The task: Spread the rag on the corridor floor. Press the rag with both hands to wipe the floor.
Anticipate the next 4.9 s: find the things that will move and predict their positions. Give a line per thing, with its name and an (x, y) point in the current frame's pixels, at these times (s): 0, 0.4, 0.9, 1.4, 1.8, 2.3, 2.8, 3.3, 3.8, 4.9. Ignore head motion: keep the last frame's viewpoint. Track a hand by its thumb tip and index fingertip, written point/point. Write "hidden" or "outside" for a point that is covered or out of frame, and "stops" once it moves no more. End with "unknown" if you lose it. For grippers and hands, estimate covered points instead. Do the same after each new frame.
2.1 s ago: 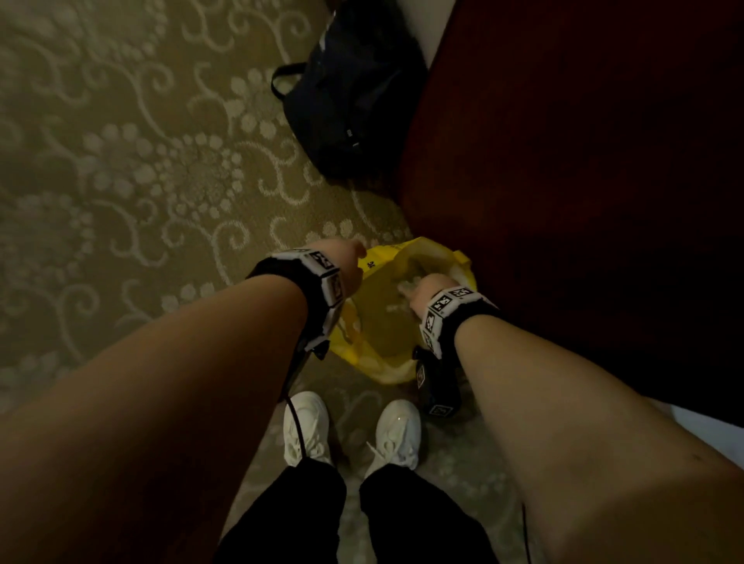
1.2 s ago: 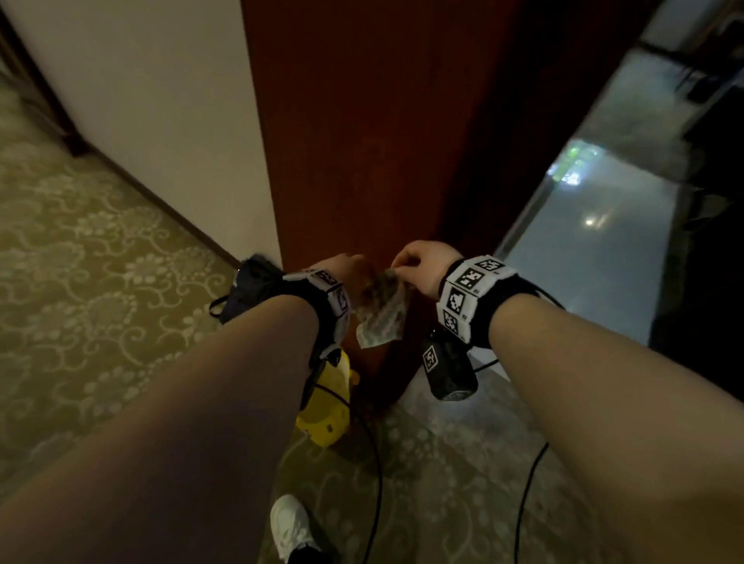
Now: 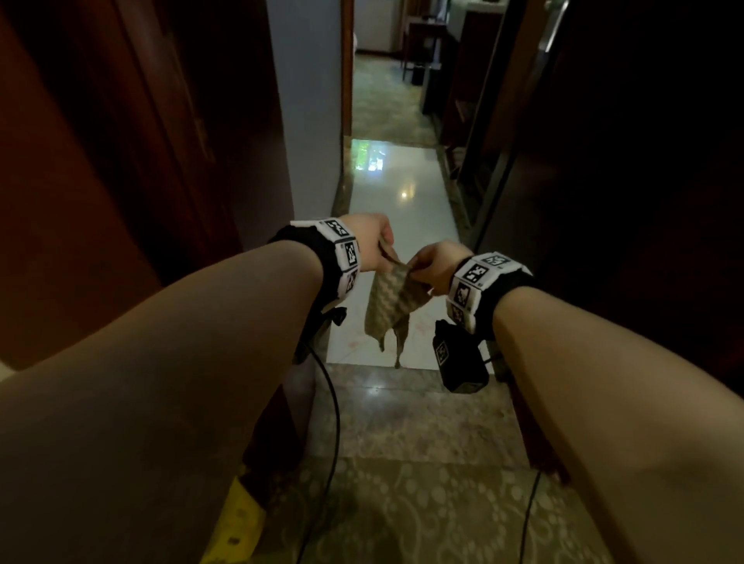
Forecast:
striped grey-brown rag: (393, 300) (412, 253) (438, 205) (415, 186) (406, 200) (392, 243) (376, 311) (371, 323) (368, 317) (354, 309)
left hand: (391, 263)/(386, 242) (403, 222)/(403, 208) (425, 182)/(419, 187) (388, 182)/(389, 182) (379, 190)/(380, 194) (367, 236)/(368, 238) (362, 300)/(360, 290) (369, 330)/(364, 316) (368, 329)/(360, 305) (352, 322)/(347, 298)
right hand: (410, 275)/(404, 274) (452, 210)/(449, 209) (458, 171)/(457, 169) (442, 164)/(436, 167) (435, 187)/(432, 192) (417, 243)/(415, 247) (394, 300)/(394, 293) (373, 328)/(370, 313) (369, 326)/(368, 307) (355, 320)/(354, 300)

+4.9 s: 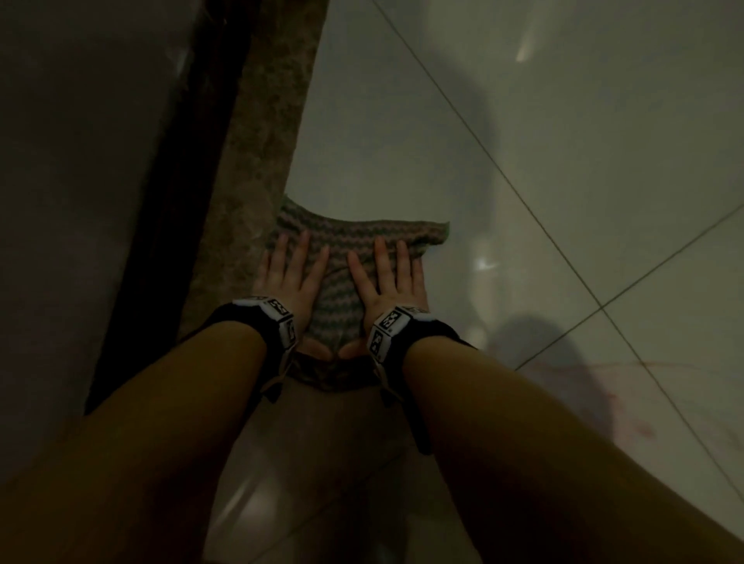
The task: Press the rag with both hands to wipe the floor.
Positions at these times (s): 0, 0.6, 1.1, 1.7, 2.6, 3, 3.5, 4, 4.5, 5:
striped grey-brown rag: (345, 297) (323, 407) (314, 481) (372, 500) (447, 484) (467, 371) (475, 287) (476, 282) (511, 321) (538, 414)
left hand: (330, 354)/(321, 241) (311, 474)/(295, 360) (311, 544)/(285, 430) unknown
right hand: (340, 353)/(350, 250) (317, 474)/(327, 362) outside/(320, 447) outside/(381, 467) (430, 535)/(463, 430) (453, 419)/(484, 320) (462, 327)/(485, 230) (468, 326)/(489, 233) (505, 368)/(526, 274) (522, 464)/(554, 366)

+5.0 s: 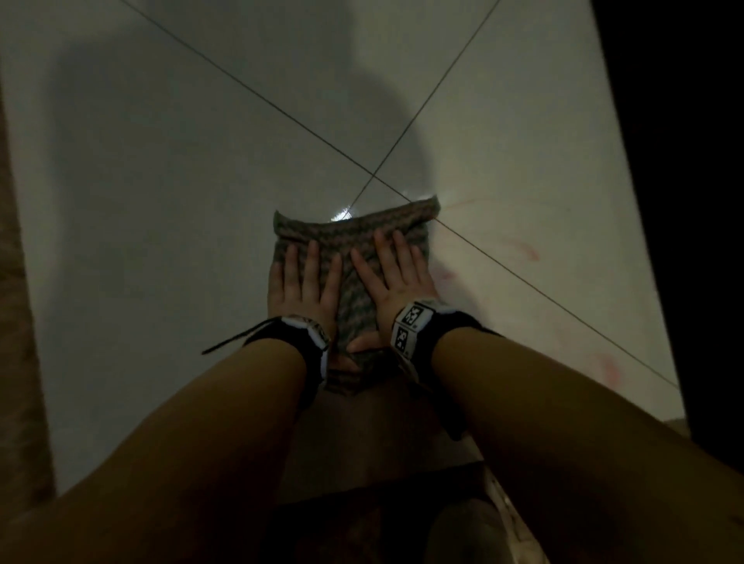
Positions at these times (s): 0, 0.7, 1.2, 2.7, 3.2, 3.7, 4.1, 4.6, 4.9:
striped grey-brown rag: (351, 297) (375, 400) (391, 391) (396, 212) (389, 188) (412, 201) (449, 210) (477, 250) (490, 309)
left hand: (366, 346)/(332, 249) (370, 455)/(363, 359) (387, 448)/(378, 352) (400, 267)/(382, 155) (398, 245)/(375, 133) (422, 259)/(391, 148) (454, 268)/(427, 155) (477, 306)/(460, 198) (491, 360)/(482, 259)
right hand: (349, 347)/(352, 246) (365, 456)/(377, 353) (382, 454)/(393, 350) (388, 248)/(399, 151) (385, 226)/(389, 127) (414, 240)/(421, 145) (444, 249)/(459, 156) (464, 294)/(489, 200) (475, 358)/(505, 263)

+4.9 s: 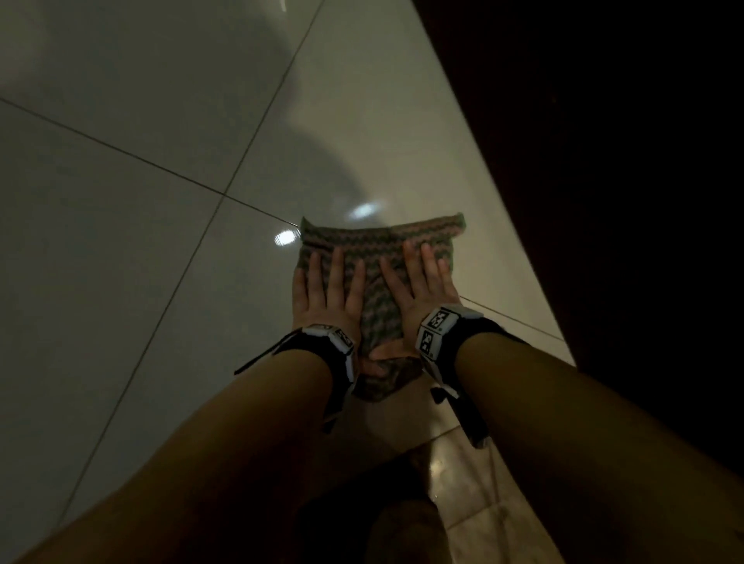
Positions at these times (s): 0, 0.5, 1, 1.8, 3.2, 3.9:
striped grey-brown rag: (375, 305) (405, 370) (412, 393) (406, 398) (488, 354) (418, 220)
left hand: (388, 355)/(356, 257) (408, 431)/(387, 325) (382, 422)/(380, 324) (378, 426)/(376, 339) (493, 387)/(466, 298) (428, 251)/(386, 165)
right hand: (370, 357)/(383, 256) (387, 430)/(414, 330) (422, 419)/(437, 329) (390, 428)/(404, 334) (492, 376)/(500, 302) (409, 224)/(429, 156)

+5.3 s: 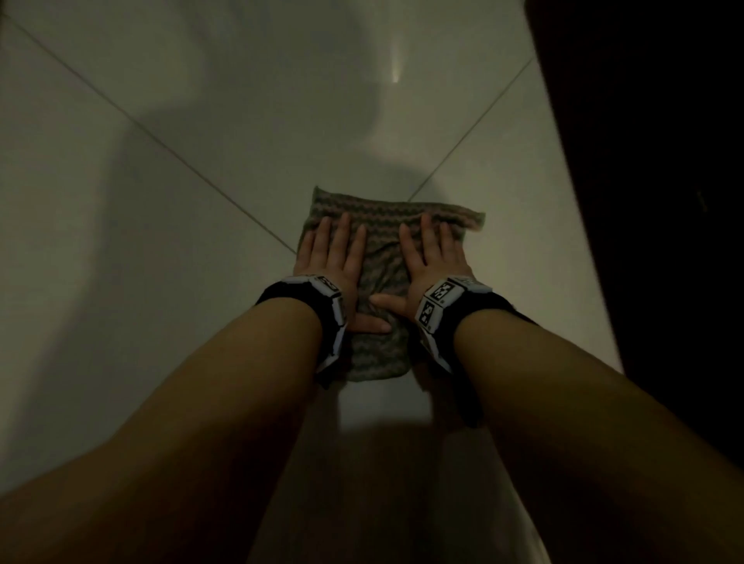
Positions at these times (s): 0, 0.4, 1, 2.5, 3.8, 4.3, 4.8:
striped grey-brown rag: (384, 285) (249, 306) (69, 343) outside (484, 549) outside (582, 525)
left hand: (388, 326)/(358, 223) (261, 352)/(220, 249) (94, 384)/(26, 290) outside/(59, 513) outside/(474, 462) outside/(505, 488) (557, 557)/(574, 469)
right hand: (370, 297)/(400, 222) (239, 329)/(264, 242) (55, 362)/(72, 269) outside/(115, 501) outside/(519, 496) outside/(550, 534) (544, 547)/(607, 491)

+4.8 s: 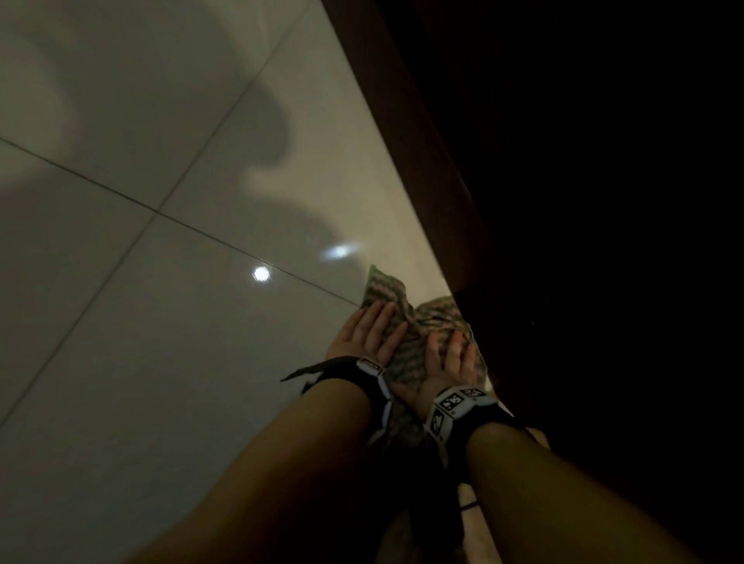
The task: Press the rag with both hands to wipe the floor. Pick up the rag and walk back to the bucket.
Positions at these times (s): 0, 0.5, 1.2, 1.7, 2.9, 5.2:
striped grey-brown rag: (415, 355) (349, 256) (304, 172) (261, 191) (15, 330) hidden
left hand: (399, 383)/(404, 317) (345, 293)/(329, 209) (311, 204)/(273, 124) (264, 235)/(223, 151) (22, 412)/outside unknown
right hand: (386, 377)/(434, 328) (336, 271)/(370, 218) (286, 178)/(311, 129) (237, 203)/(262, 148) (9, 389)/(26, 297) unknown

